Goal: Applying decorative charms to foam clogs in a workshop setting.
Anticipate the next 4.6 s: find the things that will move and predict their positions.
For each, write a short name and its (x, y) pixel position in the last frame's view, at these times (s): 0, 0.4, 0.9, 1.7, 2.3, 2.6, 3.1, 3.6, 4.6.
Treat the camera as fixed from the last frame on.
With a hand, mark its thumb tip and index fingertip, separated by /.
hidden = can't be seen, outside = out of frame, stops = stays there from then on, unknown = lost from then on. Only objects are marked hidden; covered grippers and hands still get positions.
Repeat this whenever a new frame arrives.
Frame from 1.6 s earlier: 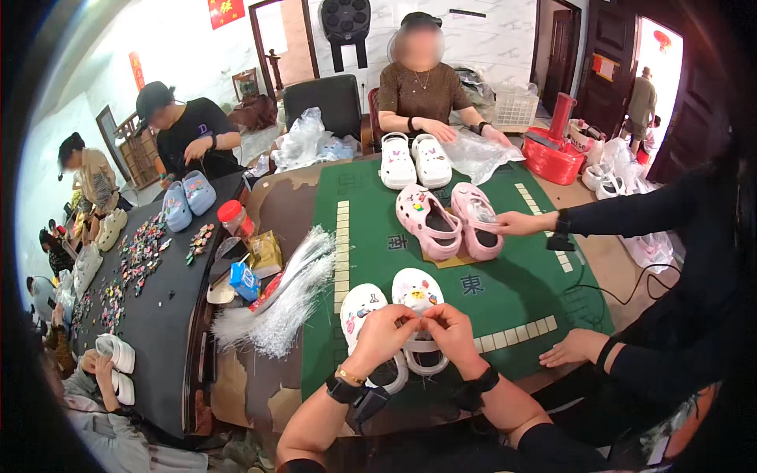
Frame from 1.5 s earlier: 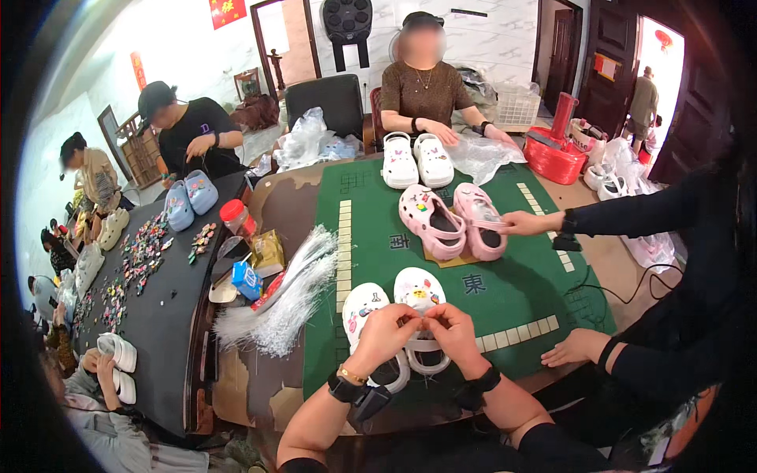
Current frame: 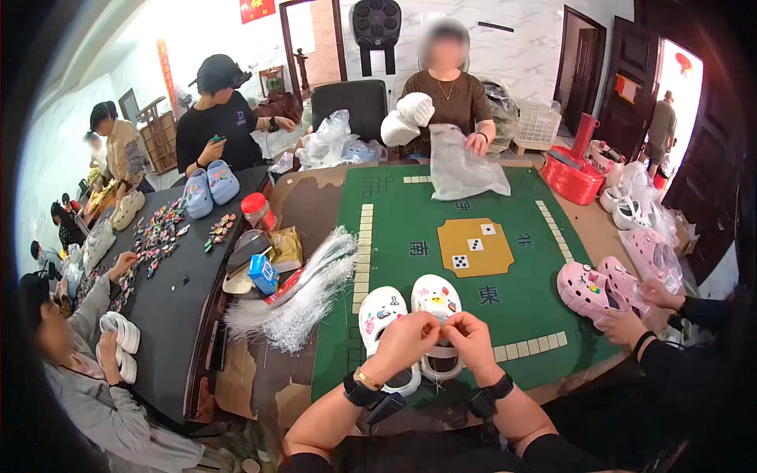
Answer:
left hand: (436, 330)/(433, 327) (438, 334)/(434, 331) (441, 333)/(439, 330) (437, 341)/(433, 337) (362, 346)/(354, 331) (353, 370)/(345, 356) (393, 378)/(411, 353) (402, 373)/(398, 372) (411, 371)/(407, 369)
right hand: (445, 327)/(444, 327) (442, 332)/(442, 330) (445, 329)/(446, 329) (444, 332)/(448, 335) (482, 333)/(481, 320) (469, 347)/(467, 336) (439, 365)/(439, 345) (452, 353)/(449, 341) (443, 361)/(443, 358)

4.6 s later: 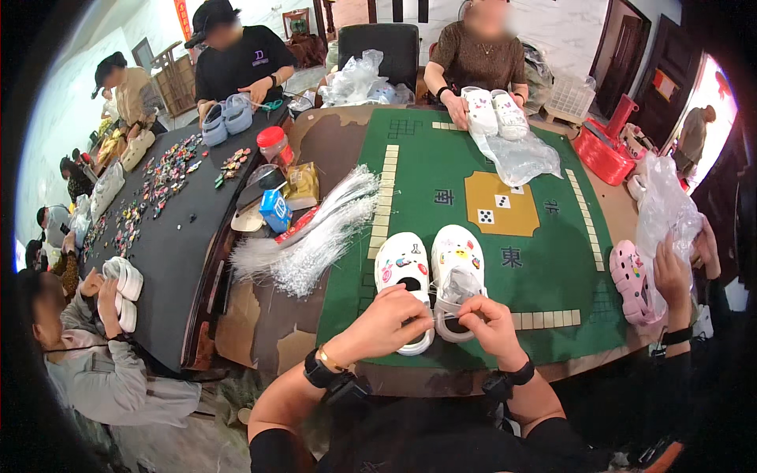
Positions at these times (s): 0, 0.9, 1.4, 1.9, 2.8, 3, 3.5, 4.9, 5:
white clog with round pink charms: (403, 284) (403, 291) (397, 297) (402, 292) (470, 184) (476, 189) stops
white clog with yellow charm: (458, 281) (457, 282) (456, 283) (459, 272) (516, 174) (518, 181) (523, 193) stops
white clog with pink flower charm: (124, 278) (124, 278) (124, 278) (229, 291) (228, 291) (226, 297) (356, 288) (383, 301) (383, 301)
white clog with blue flower charm: (125, 313) (125, 313) (125, 313) (266, 310) (262, 306) (263, 312) (410, 311) (438, 310) (438, 310)
left hand: (426, 328)/(422, 326) (393, 332)/(380, 298) (346, 328)/(339, 309) (234, 331)/(226, 323) (229, 321)/(226, 323) (228, 327)/(224, 330) (375, 318)/(366, 319) (296, 237)/(292, 241) (295, 236)/(290, 241)
right hand: (459, 321)/(460, 318) (469, 332)/(482, 280) (486, 315)/(495, 277) (428, 327)/(425, 293) (492, 178)/(493, 172) (495, 209)/(491, 195) (449, 315)/(452, 278) (464, 319)/(469, 290) (462, 319)/(469, 291)

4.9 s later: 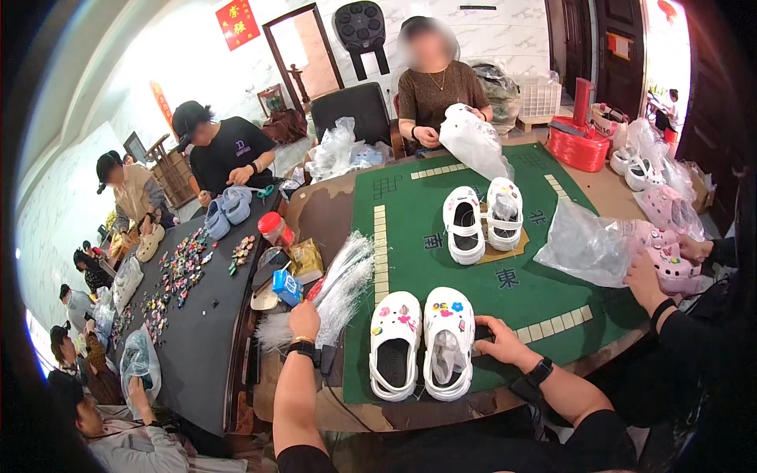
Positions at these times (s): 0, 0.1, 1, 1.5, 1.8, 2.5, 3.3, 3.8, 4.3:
white clog with blue flower charm: (448, 343) (448, 343) (447, 341) (443, 344) (443, 344) (443, 344) (446, 342) (453, 323) (454, 323)
thin clear plastic loop fastener: hidden hidden (268, 276) (330, 276) (345, 297) (450, 289) (451, 382) (484, 351) (453, 363)
left hand: (312, 306)/(310, 311) (311, 305)/(308, 311) (270, 259)/(270, 260) (317, 283)/(320, 277) (343, 302)/(348, 295) (338, 313)/(321, 298) (410, 393)/(401, 387) (420, 364)/(412, 350) (416, 361)/(408, 347)
right hand: (477, 346)/(477, 318) (475, 346)/(476, 319) (468, 341)/(472, 315) (416, 294)/(405, 272) (352, 307)/(338, 300) (455, 280)/(455, 294) (458, 387)/(459, 376) (494, 352)/(493, 352) (469, 381)/(477, 387)

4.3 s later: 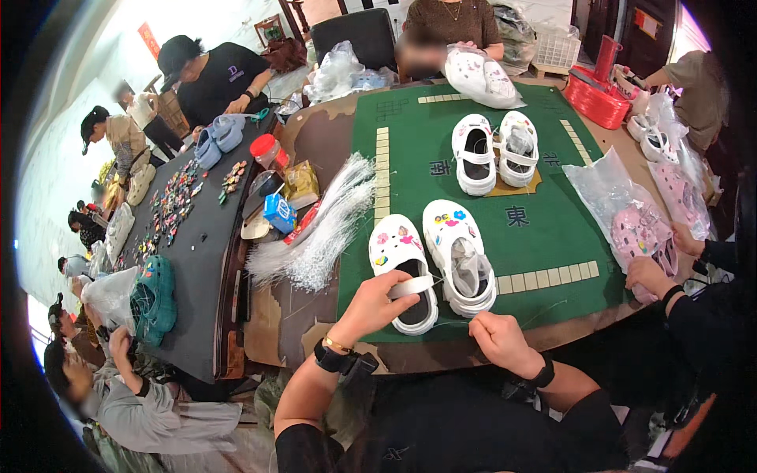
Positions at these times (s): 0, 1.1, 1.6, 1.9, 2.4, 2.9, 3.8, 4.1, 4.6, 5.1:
thin clear plastic loop fastener: (455, 302) (461, 300) (477, 303) (457, 301) (462, 294) (472, 297) (474, 273) (450, 256) (453, 244) (455, 235)
left hand: (416, 297)/(408, 281) (428, 275)/(432, 255) (468, 297)/(464, 291) (463, 290)/(467, 287) (466, 284)/(459, 288) (466, 284)/(478, 276) (456, 263)/(457, 272) (450, 254)/(458, 260) (427, 241)/(440, 233) (431, 247)/(437, 238)
right hand: (472, 324)/(479, 332) (500, 319)/(494, 311) (502, 325)/(493, 316) (460, 336)/(447, 328) (464, 318)/(456, 312) (481, 325)/(476, 318) (492, 295)/(491, 281) (456, 264)/(450, 251) (474, 245)/(464, 236) (477, 220)/(474, 217)

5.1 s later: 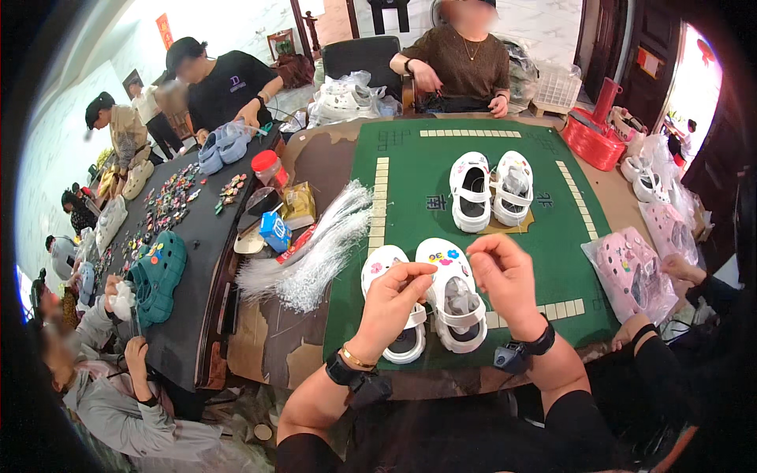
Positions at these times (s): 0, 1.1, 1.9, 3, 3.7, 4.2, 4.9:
thin clear plastic loop fastener: (451, 270) (442, 282) (441, 283) (456, 298) hidden hidden hidden
thin clear plastic loop fastener: hidden hidden hidden hidden hidden (338, 262) (430, 265)
right hand: (473, 256)/(471, 254) (452, 276)/(450, 278) (449, 281)/(447, 282) (457, 304)/(461, 303) (481, 302)/(482, 276) (483, 309)/(480, 287) (450, 290)/(438, 274)

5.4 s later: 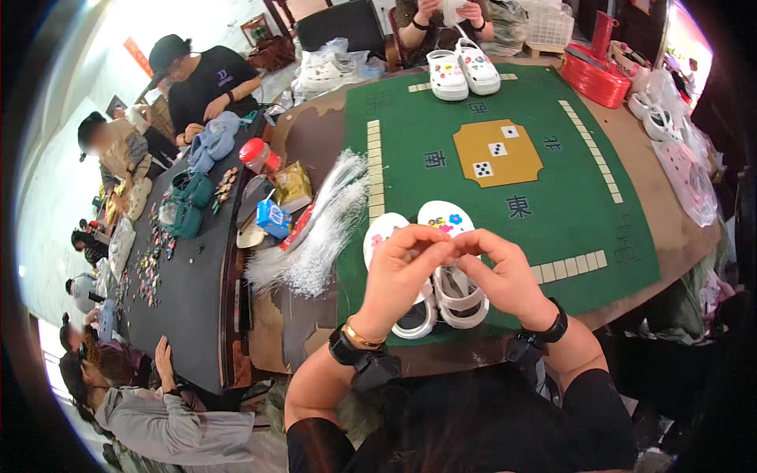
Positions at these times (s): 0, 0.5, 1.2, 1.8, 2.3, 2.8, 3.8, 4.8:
thin clear plastic loop fastener: (453, 248) (508, 266) (481, 285) (480, 281) (486, 273) (487, 263) stops
left hand: (444, 247)/(446, 239) (479, 309)/(485, 281) (463, 288)/(460, 281) (463, 282)/(458, 283) (474, 265)/(471, 263) (484, 264)/(478, 260) (485, 267)/(483, 263) (484, 269)/(484, 250)
right hand: (462, 259)/(455, 249) (512, 273)/(512, 275) (488, 293)/(492, 293) (482, 287)/(486, 287) (497, 275)/(498, 275) (490, 261)/(489, 259) (499, 263)/(497, 260) (489, 273)/(490, 270)

